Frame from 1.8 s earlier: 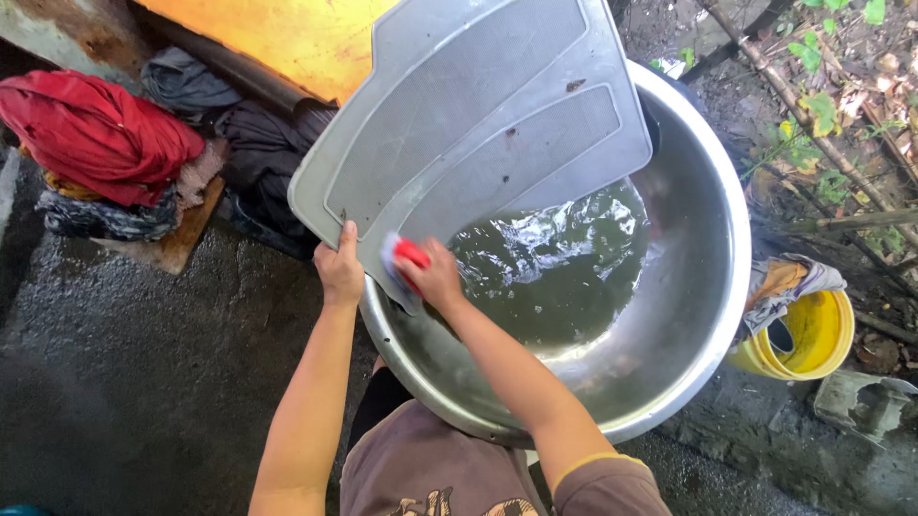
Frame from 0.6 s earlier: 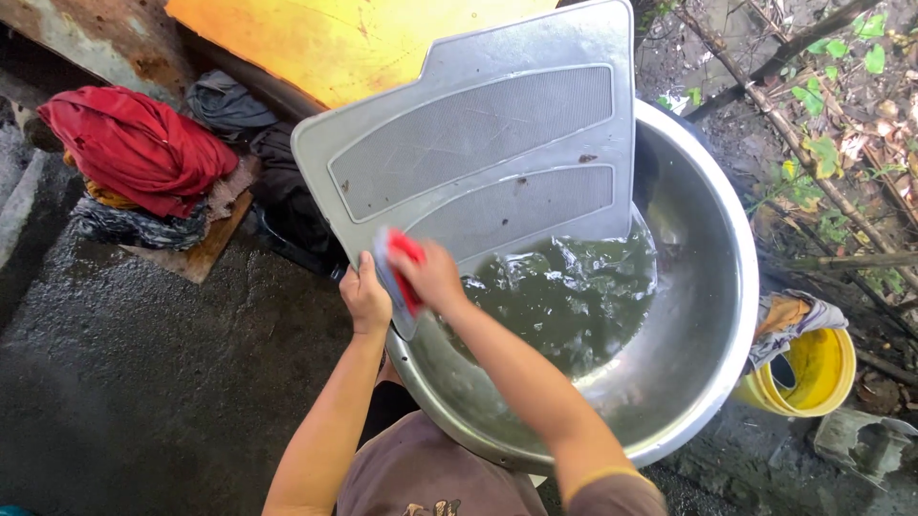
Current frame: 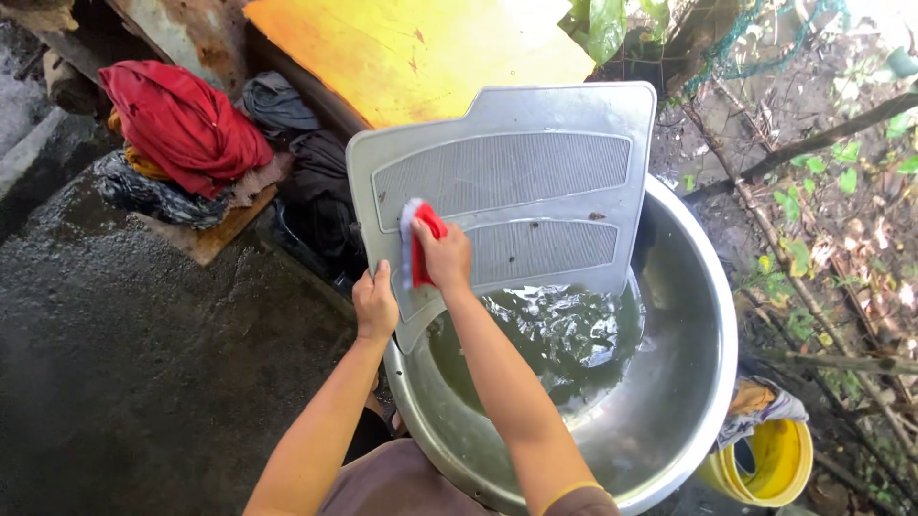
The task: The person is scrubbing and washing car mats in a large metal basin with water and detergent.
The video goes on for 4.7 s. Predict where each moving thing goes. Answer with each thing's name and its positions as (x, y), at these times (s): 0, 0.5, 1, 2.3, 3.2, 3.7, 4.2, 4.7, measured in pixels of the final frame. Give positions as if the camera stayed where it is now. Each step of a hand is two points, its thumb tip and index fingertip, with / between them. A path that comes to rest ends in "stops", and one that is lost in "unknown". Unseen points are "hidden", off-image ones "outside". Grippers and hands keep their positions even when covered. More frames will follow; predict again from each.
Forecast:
gray rubber car mat: (499, 201) (503, 205) (504, 208) (512, 212) (517, 231) (523, 229) (523, 218) (532, 222)
red scrub brush: (420, 239) (430, 233) (434, 233) (447, 266) (467, 314) (462, 302) (465, 269) (480, 249)
left hand: (383, 263)/(392, 259) (380, 258)/(393, 263) (378, 256)/(390, 259) (384, 249)/(396, 253) (386, 240)/(394, 240) (391, 239)/(396, 241) (400, 247)/(406, 250) (410, 251)/(413, 252)
right hand: (416, 228)/(433, 239) (425, 225)/(443, 237) (427, 219)/(443, 235) (442, 253)/(459, 266) (459, 318)/(470, 309) (452, 306)/(463, 298) (454, 276)/(469, 270) (469, 246)/(485, 258)

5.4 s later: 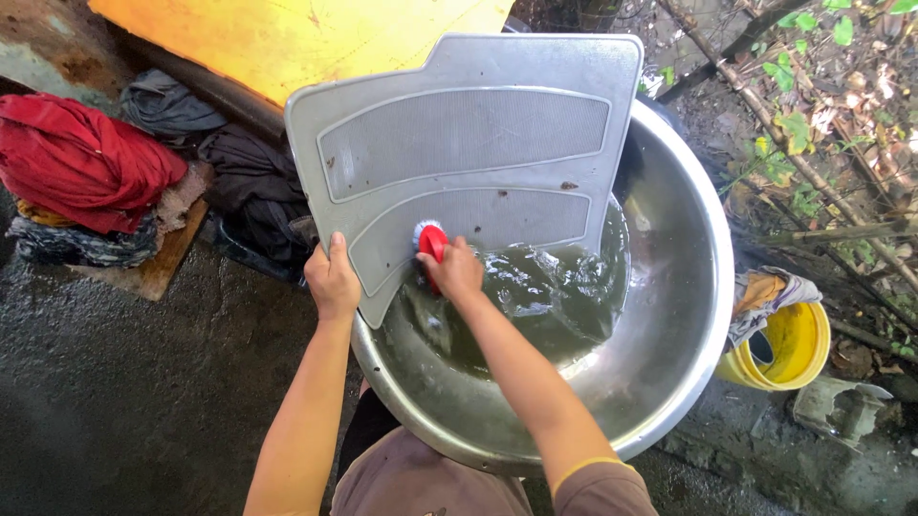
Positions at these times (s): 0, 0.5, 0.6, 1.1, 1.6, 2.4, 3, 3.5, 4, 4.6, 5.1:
gray rubber car mat: (462, 166) (462, 169) (463, 172) (464, 167) (457, 157) (448, 149) (432, 153) (419, 130) (461, 131) (462, 157) (452, 152)
red scrub brush: (430, 249) (445, 226) (451, 194) (435, 214) (447, 231) (455, 212) (474, 174) (480, 235) (430, 232) (618, 324) (741, 444)
left hand: (335, 234)/(346, 233) (335, 238)/(344, 235) (336, 240)/(344, 235) (338, 236)/(346, 234) (332, 240)/(344, 236) (330, 247)/(339, 241) (304, 240)/(314, 231) (262, 120)/(259, 130) (412, 285)/(380, 247) (379, 252)/(373, 250) (354, 246)/(351, 244)
right hand: (419, 252)/(442, 248) (435, 232)/(450, 239) (437, 198)/(447, 207) (422, 220)/(442, 236) (438, 233)/(457, 246) (444, 221)/(466, 234) (464, 189)/(476, 192) (472, 252)/(479, 248) (416, 250)/(431, 247) (607, 336)/(607, 346) (699, 396)/(707, 397)

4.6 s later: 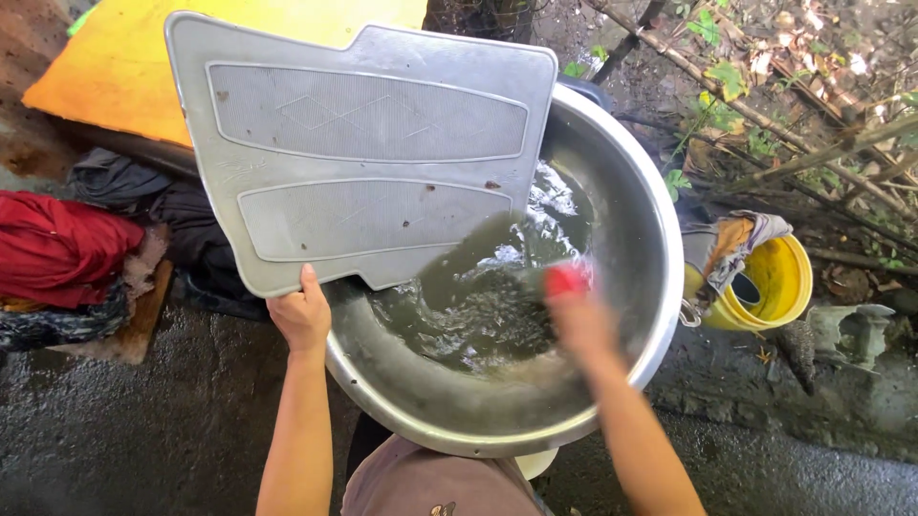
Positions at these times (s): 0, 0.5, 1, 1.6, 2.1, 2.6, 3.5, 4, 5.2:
gray rubber car mat: (366, 161) (356, 158) (334, 139) (331, 142) (269, 76) (671, 343) (702, 420) outside outside
red scrub brush: (565, 282) (764, 387) stops
left hand: (307, 267)/(305, 267) (282, 267)/(283, 266) (274, 248)/(278, 238) (225, 190)/(231, 177) (238, 154)/(212, 85) (518, 309)/(521, 249) (658, 450)/(677, 426) outside outside
right hand: (556, 296)/(562, 306) (658, 332)/(670, 332) (559, 296)/(598, 275) (398, 306)/(433, 268) (435, 308)/(441, 294) outside/(742, 515) outside outside outside

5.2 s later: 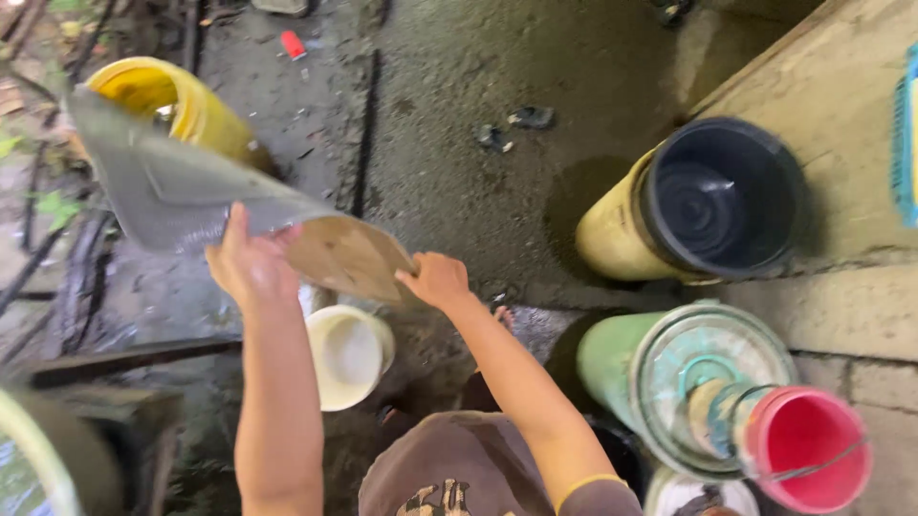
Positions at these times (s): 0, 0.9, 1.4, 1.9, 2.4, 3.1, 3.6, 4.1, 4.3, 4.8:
gray rubber car mat: (244, 208) (337, 4) (376, 83) (345, 55) (310, 38) (259, 9) (257, 23) (256, 36) (255, 40) outside
red scrub brush: (291, 44) (291, 44) (291, 44) (291, 44) (291, 44) (291, 44) (342, 79) (353, 72) (343, 67) outside
left hand: (235, 211)/(227, 204) outside (325, 84)/(325, 86) (318, 54)/(316, 57) (306, 30)/(303, 37) (271, 16)/(259, 21) unknown
right hand: (398, 276)/(415, 261) (493, 67)/(485, 57) (458, 84)/(450, 81) (425, 38)/(419, 36) (404, 26)/(397, 25) (368, 53)/(365, 60) (358, 88)/(352, 90) (358, 85)/(358, 85) (352, 79)/(351, 76) outside

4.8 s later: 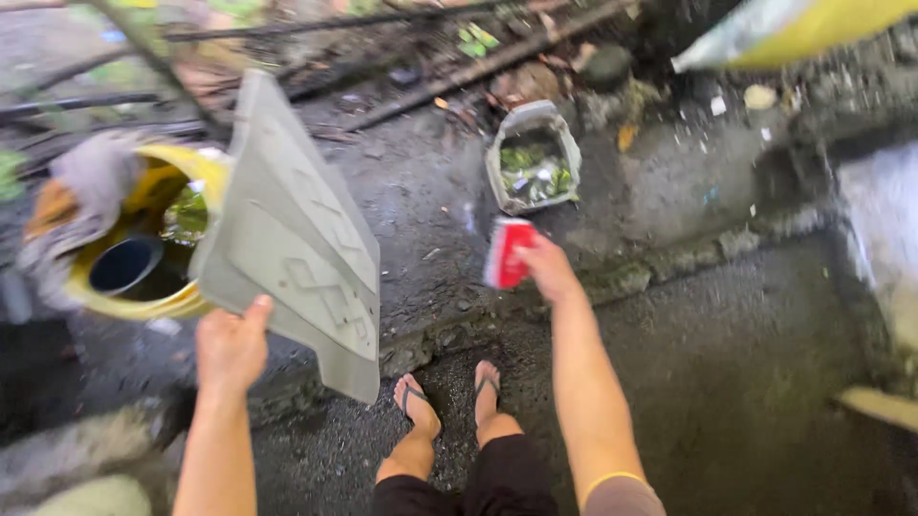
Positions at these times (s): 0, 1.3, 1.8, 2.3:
gray rubber car mat: (298, 251) hidden hidden outside
red scrub brush: (509, 254) (310, 396) (264, 397) outside
right hand: (514, 252)/(511, 239) (307, 399)/(322, 382) (260, 398)/(274, 383) outside

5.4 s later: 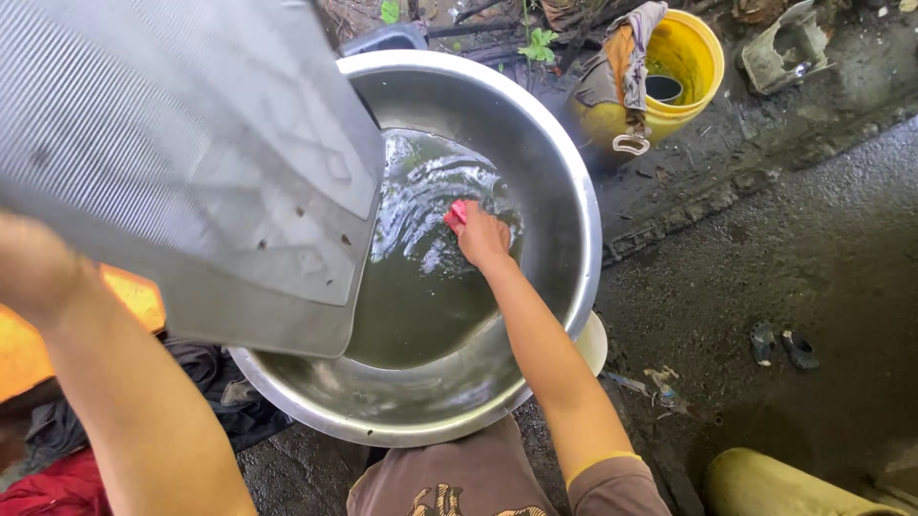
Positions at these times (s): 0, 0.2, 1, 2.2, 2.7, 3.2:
gray rubber car mat: hidden (179, 187) (194, 205) (212, 202) (218, 207) (229, 201)
red scrub brush: (458, 215) (445, 220) (343, 275) (348, 252) (429, 192) (399, 253)
right hand: (457, 224)/(471, 213) (450, 233)/(456, 223) (338, 297)/(345, 277) (339, 276)/(355, 257) (432, 209)/(447, 196) (399, 271)/(397, 255)

